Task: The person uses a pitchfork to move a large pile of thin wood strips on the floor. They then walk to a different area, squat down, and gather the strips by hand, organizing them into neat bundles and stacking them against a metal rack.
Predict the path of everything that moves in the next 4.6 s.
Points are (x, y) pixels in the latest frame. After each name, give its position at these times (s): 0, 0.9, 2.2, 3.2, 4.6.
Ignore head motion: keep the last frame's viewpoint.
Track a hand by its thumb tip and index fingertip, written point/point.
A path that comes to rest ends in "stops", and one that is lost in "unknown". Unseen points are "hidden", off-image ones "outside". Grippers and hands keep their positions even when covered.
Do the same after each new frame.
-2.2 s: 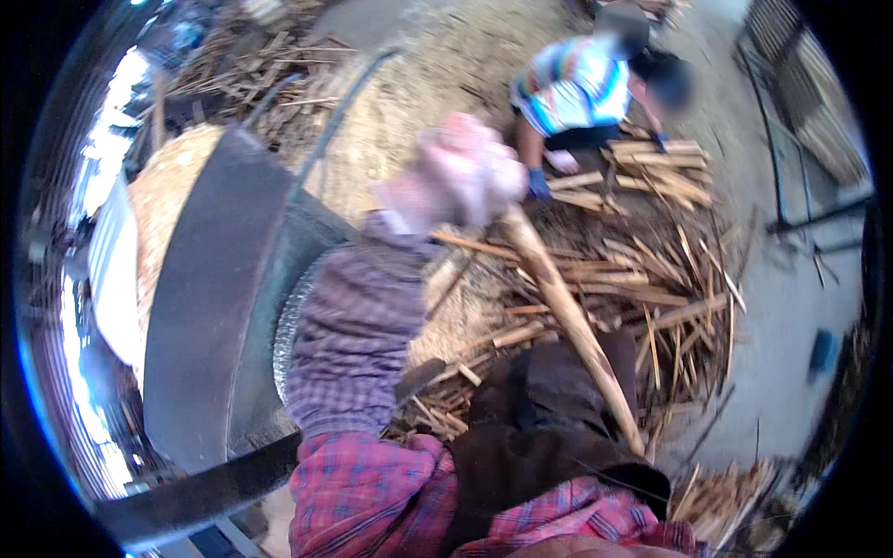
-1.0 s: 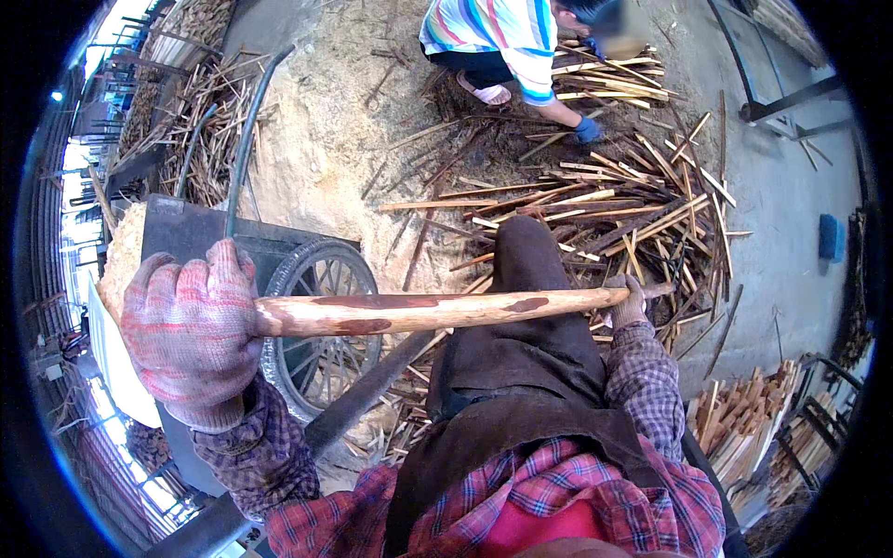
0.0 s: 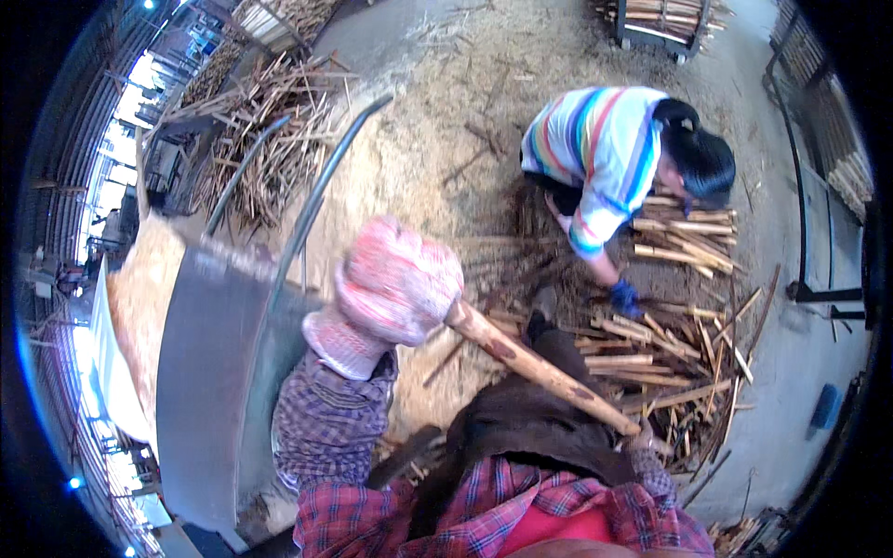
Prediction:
long wooden pole with bark patches: (544, 374) (534, 281) (585, 273) outside (274, 29)
left hand: (441, 298)/(429, 287) (415, 109)/(411, 109) (436, 133)/(438, 131) (397, 108)/(399, 101) (331, 56)/(341, 63)
right hand: (645, 404)/(633, 400) (620, 365)/(605, 350) (716, 359)/(717, 355) outside (280, 29)/(281, 38)

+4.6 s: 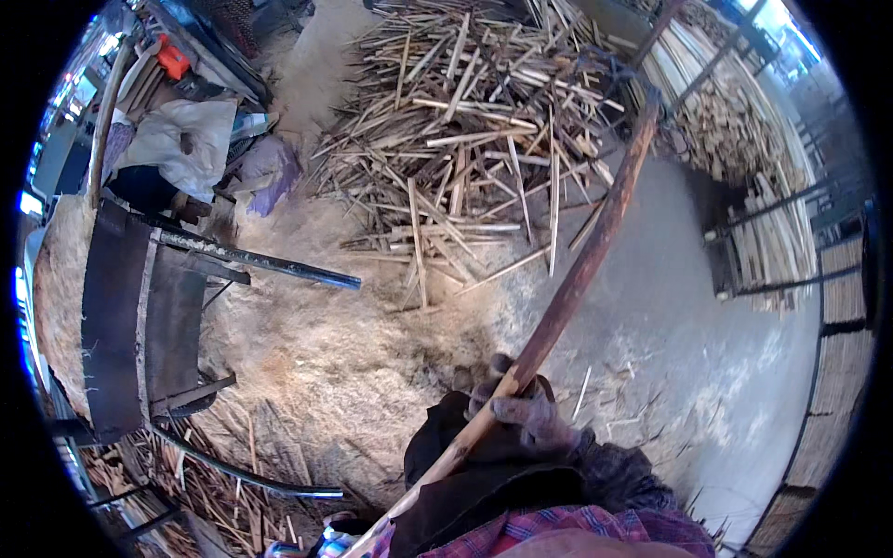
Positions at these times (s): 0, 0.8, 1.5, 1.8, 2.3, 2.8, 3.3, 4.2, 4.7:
long wooden pole with bark patches: (541, 342) (538, 71) (558, 79) hidden hidden hidden hidden hidden hidden
left hand: (406, 473)/(392, 479) (601, 194)/(585, 188) (549, 280)/(525, 283) (546, 382)/(527, 386) (639, 469)/(642, 465) (617, 432)/(619, 420) (613, 533)/(617, 522) outside outside
right hand: (498, 404)/(497, 367) (543, 151)/(547, 153) (591, 179)/(593, 189) (595, 245)/(602, 255) (493, 366)/(491, 356) (426, 434)/(424, 427) (460, 510)/(458, 505) outside outside

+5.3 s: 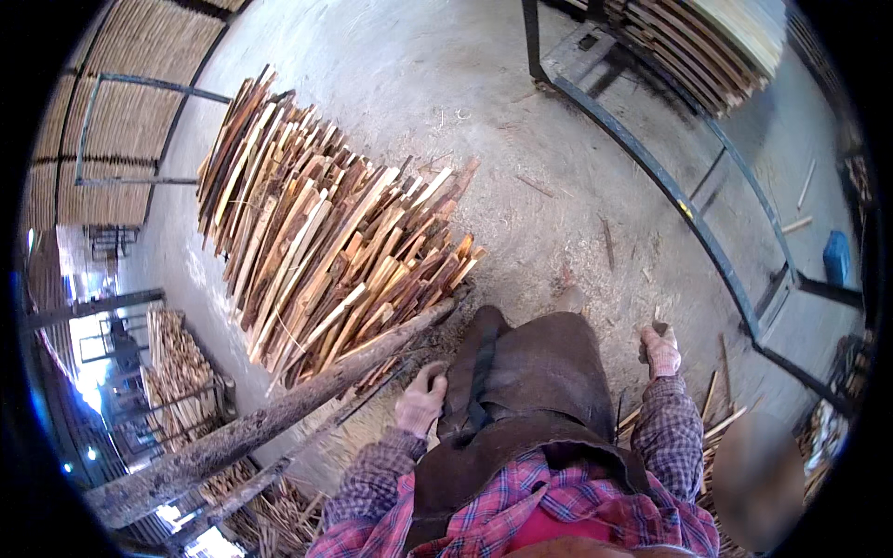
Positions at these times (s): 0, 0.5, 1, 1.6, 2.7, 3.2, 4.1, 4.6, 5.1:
left hand: (442, 379)/(436, 367) (484, 240)/(476, 235) (509, 311)/(514, 321) (709, 280)/(711, 282) (710, 281)/(705, 264) (729, 259)/(718, 249) (737, 227)/(728, 220) (788, 187)/(782, 185) (791, 159)/(784, 157)
right hand: (643, 327)/(650, 324) (639, 243)/(649, 240) (604, 130)/(610, 128) (573, 120)/(563, 104) (592, 361)/(567, 360) (660, 418)/(648, 420) unknown

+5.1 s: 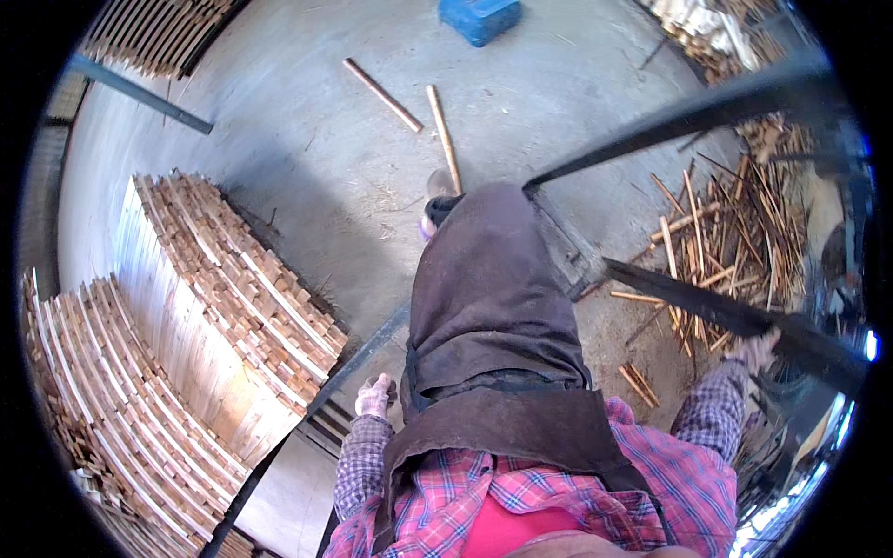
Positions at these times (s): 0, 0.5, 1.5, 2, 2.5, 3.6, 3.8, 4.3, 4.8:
pale wooden stick: (444, 137) (444, 137) (444, 137) (436, 122) (395, 96) (582, 14) (619, 23) (685, 135) hidden
bark-backed wooden stick: (382, 95) (382, 95) (382, 95) (382, 95) (385, 102) (562, 8) (599, 13) (668, 123) hidden
left hand: (385, 375)/(387, 378) (325, 250)/(328, 264) (369, 104)/(364, 117) (374, 102)/(374, 114) (367, 110)/(368, 123) (581, 18)/(578, 25) (619, 27)/(613, 35) (675, 127)/(666, 131) (686, 149)/(685, 144)
right hand: (772, 320)/(764, 336) (649, 331)/(650, 341) (441, 165)/(466, 168) (438, 152)/(450, 147) (407, 133)/(418, 125) (527, 17)/(543, 37) (554, 12)/(561, 36) (658, 94)/(649, 118) (658, 160)/(646, 181)

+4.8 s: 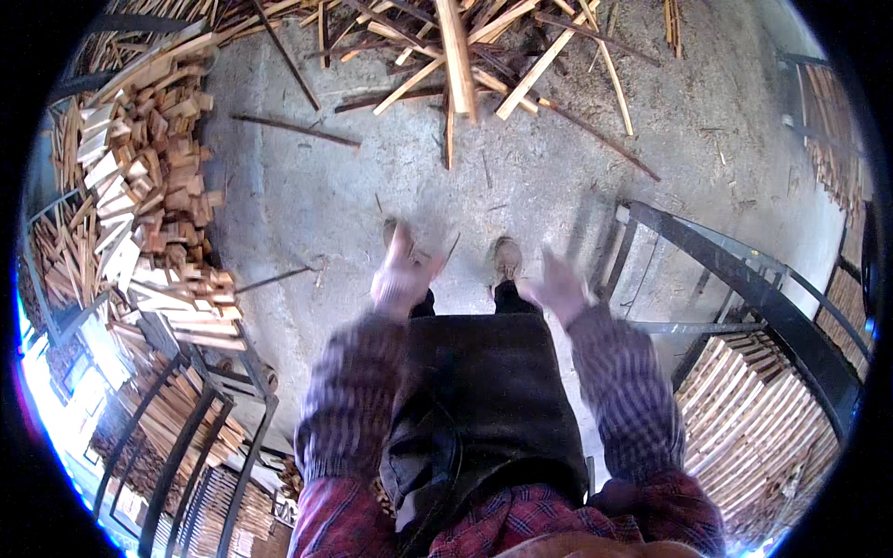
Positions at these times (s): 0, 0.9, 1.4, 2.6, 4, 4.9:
bunch of long wood strips: (537, 70) (537, 70) (537, 70) (521, 78) (548, 125) (533, 120)
bunch of pale and dark wood strips: hidden (399, 39) (399, 39) (449, 41) (450, 62) (305, 112)
left hand: (446, 254)/(403, 229) (393, 275)/(370, 253) (450, 39)/(402, 19) (460, 56)/(425, 45) (423, 118)/(412, 97) (338, 131)/(311, 136)
right hand: (518, 284)/(545, 257) (599, 243)/(600, 267) (594, 19)/(597, 21) (533, 55)/(539, 51) (562, 139)/(567, 130) (559, 138)/(552, 134)

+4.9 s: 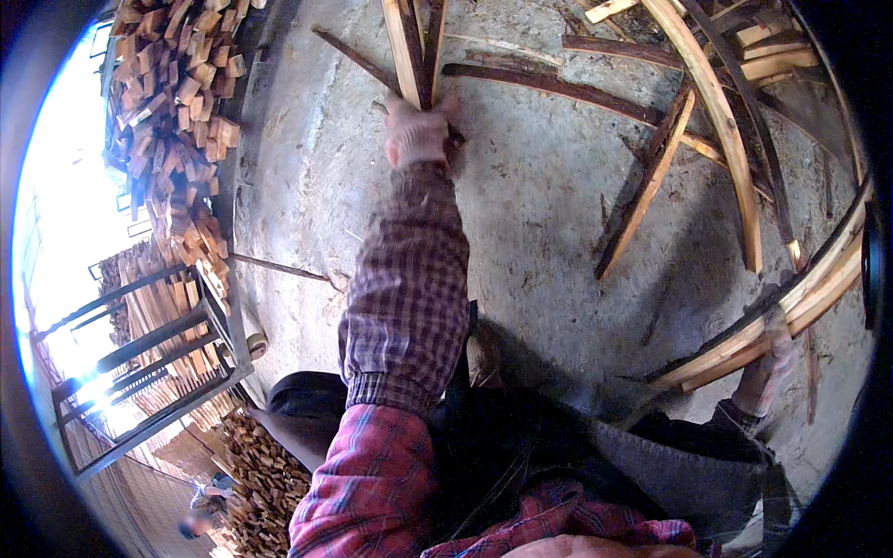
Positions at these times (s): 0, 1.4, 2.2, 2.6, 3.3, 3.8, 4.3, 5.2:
short dark wood strip: (363, 63) (460, 180) hidden hidden hidden hidden hidden hidden
bunch of long wood strips: (795, 307) (598, 141) (571, 222) (593, 185) (560, 179) (552, 174) (545, 168) (594, 173)
bunch of pale and dark wood strips: (412, 49) (496, 190) (528, 215) (568, 169) (539, 164) (531, 160) (526, 160) (560, 155)
thin tapered wood strip: (794, 301) (794, 301) (794, 301) (794, 301) (801, 298) (801, 265) (726, 67) (730, 134)
wide pale wood slat: (712, 105) (712, 105) (712, 105) (712, 105) (712, 105) (712, 105) (712, 105) (715, 179)
long dark bark strip: (746, 105) (746, 105) (746, 105) (746, 105) (746, 105) (746, 105) (746, 105) (739, 165)
left hand: (455, 104)/(411, 94) (567, 232)/(553, 220) (590, 266)/(612, 259) (586, 229)/(595, 222) (564, 206)/(570, 208) (554, 208)/(557, 207) (543, 211)/(551, 212) (576, 206)/(581, 205)
right hand: (777, 331)/(771, 314) (639, 235)/(657, 187) (611, 313)/(638, 272) (588, 285)/(641, 236) (802, 363)/(823, 353) (794, 375)/(814, 369) (778, 161)/(796, 134) (726, 307)/(769, 255)

